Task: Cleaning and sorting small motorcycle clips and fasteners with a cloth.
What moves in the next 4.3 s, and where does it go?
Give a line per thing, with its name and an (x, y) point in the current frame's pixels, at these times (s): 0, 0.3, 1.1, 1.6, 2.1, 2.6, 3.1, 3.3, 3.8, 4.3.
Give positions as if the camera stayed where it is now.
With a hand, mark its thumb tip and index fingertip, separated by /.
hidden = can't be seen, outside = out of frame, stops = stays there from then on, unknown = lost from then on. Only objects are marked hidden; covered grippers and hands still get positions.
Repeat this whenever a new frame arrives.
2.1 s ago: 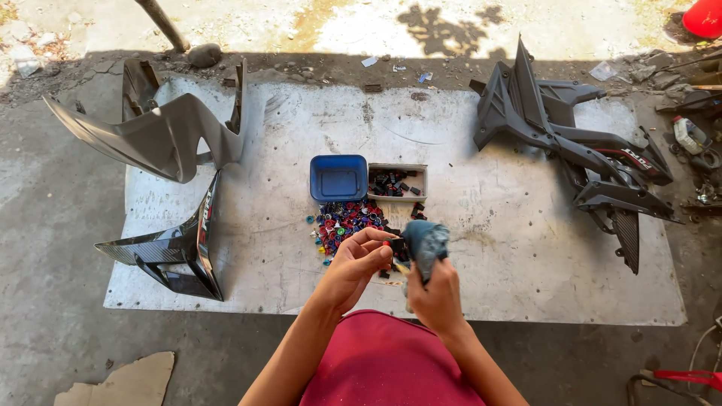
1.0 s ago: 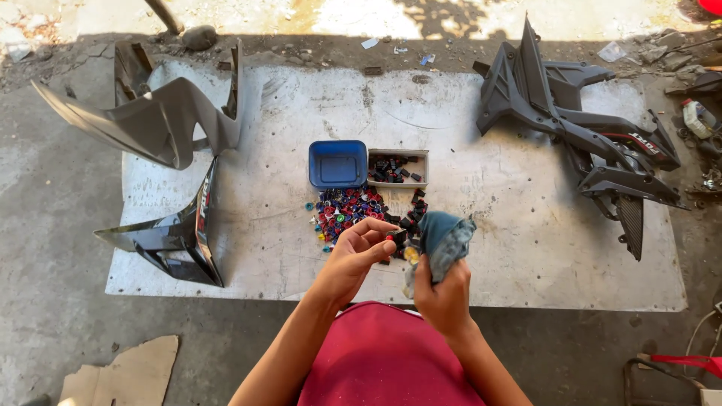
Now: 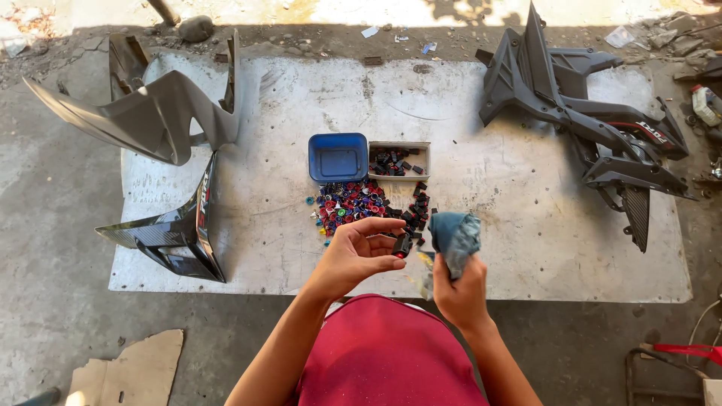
blue cleaning cloth: (455, 238) (439, 241) (433, 253) (417, 241) (409, 249) (411, 261) (416, 241) (413, 245) (412, 249) (422, 241)
small black and red clip: (403, 245) (403, 251) (398, 250) (377, 215) (367, 199) hidden hidden hidden hidden hidden
left hand: (405, 269)/(403, 226) (403, 274)/(412, 228) (401, 270)/(409, 211) (402, 258)/(403, 211) (375, 197)/(374, 206) (388, 230)/(384, 224) (394, 231)/(397, 222) (391, 244)/(399, 238) (386, 233)/(389, 225) (386, 219)/(385, 213)
right hand: (436, 259)/(429, 262) (434, 266)/(429, 267) (430, 280)/(422, 277) (416, 258)/(415, 262) (402, 262)/(400, 262) (404, 272)/(404, 275) (407, 259)/(404, 249) (404, 267)/(397, 255) (403, 274)/(400, 273) (406, 261)/(413, 277)

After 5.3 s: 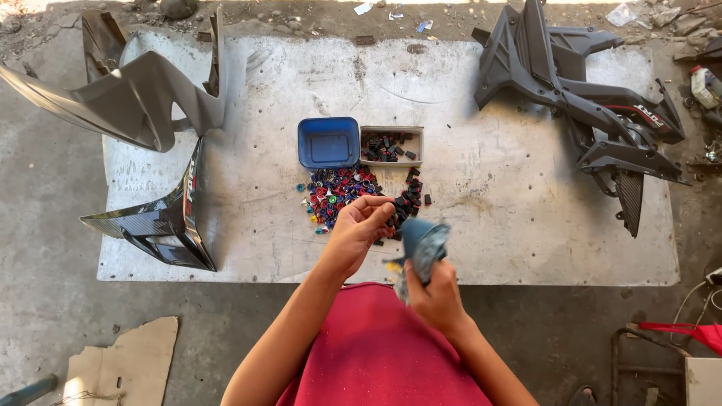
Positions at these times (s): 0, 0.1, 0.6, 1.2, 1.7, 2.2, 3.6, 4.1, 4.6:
blue cleaning cloth: (423, 245) (428, 232) (406, 244) (425, 225) (419, 225) (402, 252) (416, 234) (399, 238) (409, 221)
left hand: (390, 206)/(392, 201) (408, 221)/(408, 213) (384, 203)/(386, 195) (395, 217)/(394, 207) (401, 213)/(398, 202) (383, 195)/(387, 201) (409, 240)/(398, 207) (387, 229)/(384, 209) (387, 216)/(388, 202)
right hand: (404, 264)/(409, 278) (405, 252)/(401, 258) (402, 262)/(406, 278) (402, 247)/(405, 258) (397, 248)/(402, 260) (391, 274)/(403, 284) (402, 264)/(407, 266) (385, 270)/(390, 271) (392, 239)/(399, 254)

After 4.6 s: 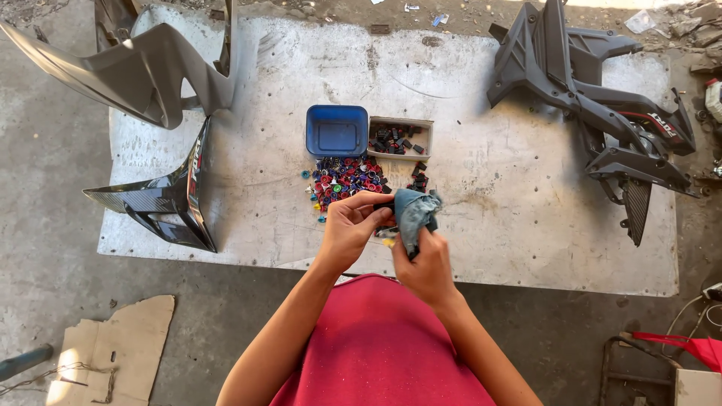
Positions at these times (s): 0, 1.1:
blue cleaning cloth: (414, 215) (401, 233)
small black and red clip: (385, 208) (357, 180)
left hand: (392, 209)/(393, 195) (363, 181)/(363, 181)

